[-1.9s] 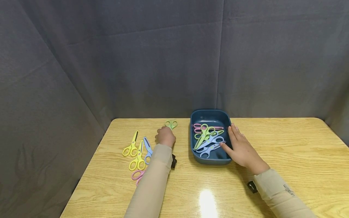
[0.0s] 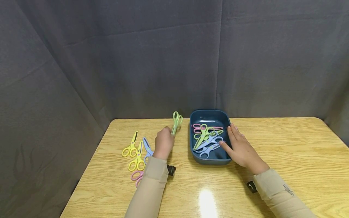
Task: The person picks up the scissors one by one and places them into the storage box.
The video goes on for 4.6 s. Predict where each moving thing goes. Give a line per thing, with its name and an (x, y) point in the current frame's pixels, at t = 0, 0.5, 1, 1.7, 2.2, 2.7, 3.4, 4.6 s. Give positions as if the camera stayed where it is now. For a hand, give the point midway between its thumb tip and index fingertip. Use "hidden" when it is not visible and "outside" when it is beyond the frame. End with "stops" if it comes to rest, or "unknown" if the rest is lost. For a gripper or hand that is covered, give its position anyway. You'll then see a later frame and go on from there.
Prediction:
light green scissors: (176, 124) (182, 121) (192, 121) (206, 124) (210, 130) (214, 133) (215, 139) (217, 146)
left hand: (174, 133) (181, 130) (190, 131) (206, 134) (207, 138) (208, 140) (208, 149) (207, 151)

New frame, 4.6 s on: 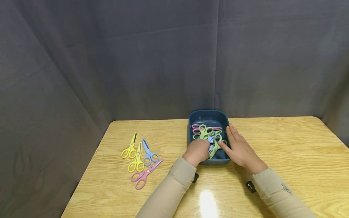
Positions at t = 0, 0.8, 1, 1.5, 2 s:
left hand: (206, 151) (209, 148) (209, 146) (210, 144) (185, 141)

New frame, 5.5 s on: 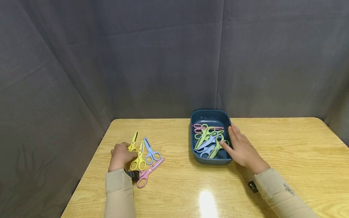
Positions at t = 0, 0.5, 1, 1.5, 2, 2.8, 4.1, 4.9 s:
yellow scissors: (133, 145) (129, 146) (129, 143) (137, 138) (145, 135) (159, 132) (180, 129) (198, 125)
left hand: (136, 148) (136, 149) (137, 146) (142, 140) (149, 138) (161, 136) (180, 133) (196, 129)

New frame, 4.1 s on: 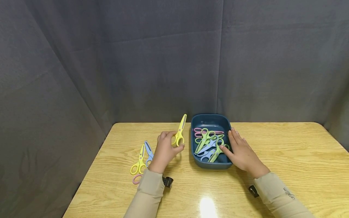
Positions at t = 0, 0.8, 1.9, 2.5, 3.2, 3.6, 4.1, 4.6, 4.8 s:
yellow scissors: (180, 131) (198, 127) (208, 131) (211, 132) stops
left hand: (181, 137) (196, 132) (206, 136) (206, 138) (207, 139) (207, 140) (206, 139) (210, 139) (210, 140)

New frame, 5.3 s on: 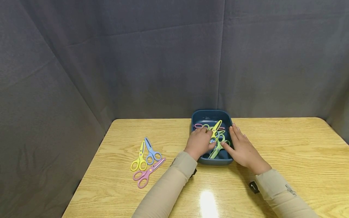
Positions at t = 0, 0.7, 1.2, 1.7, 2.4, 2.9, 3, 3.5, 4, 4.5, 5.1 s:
left hand: (212, 136) (211, 132) (207, 129) (201, 130) (185, 134) (169, 139) (166, 140) (150, 148) (146, 159) stops

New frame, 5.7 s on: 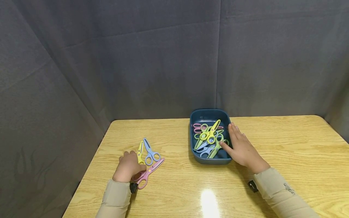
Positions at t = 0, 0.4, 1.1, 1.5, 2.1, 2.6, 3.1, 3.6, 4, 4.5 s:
yellow scissors: (140, 156) (139, 156) (140, 153) (142, 150) (150, 147) (156, 145) (168, 138) (182, 135) (188, 134) (197, 131)
left hand: (143, 162) (143, 162) (144, 160) (147, 155) (154, 151) (159, 148) (172, 142) (184, 140) (191, 140) (197, 138)

